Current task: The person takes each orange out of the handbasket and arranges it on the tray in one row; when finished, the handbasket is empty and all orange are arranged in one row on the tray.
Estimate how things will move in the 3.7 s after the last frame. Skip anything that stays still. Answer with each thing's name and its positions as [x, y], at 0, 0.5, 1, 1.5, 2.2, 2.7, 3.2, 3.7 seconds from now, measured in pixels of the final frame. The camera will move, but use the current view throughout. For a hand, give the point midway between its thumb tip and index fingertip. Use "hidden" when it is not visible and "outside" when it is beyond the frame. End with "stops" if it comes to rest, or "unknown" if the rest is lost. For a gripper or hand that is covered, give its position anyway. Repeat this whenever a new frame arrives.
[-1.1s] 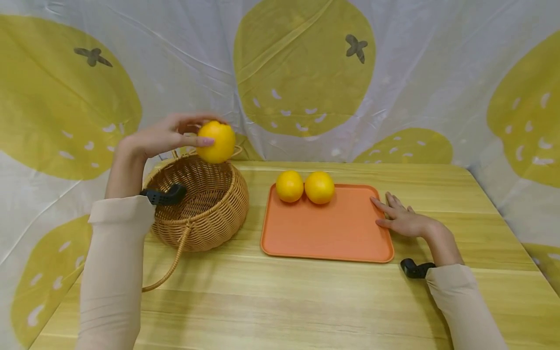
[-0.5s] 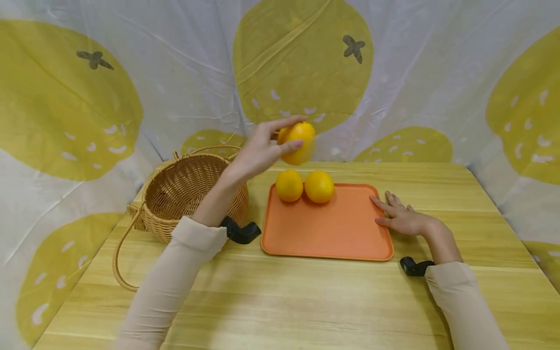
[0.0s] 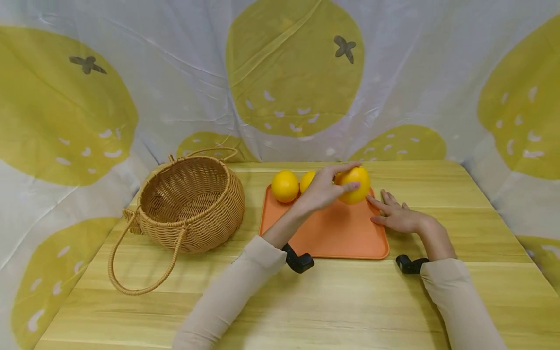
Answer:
left hand: [355, 173] [359, 181] [355, 182] [348, 179] [344, 177] stops

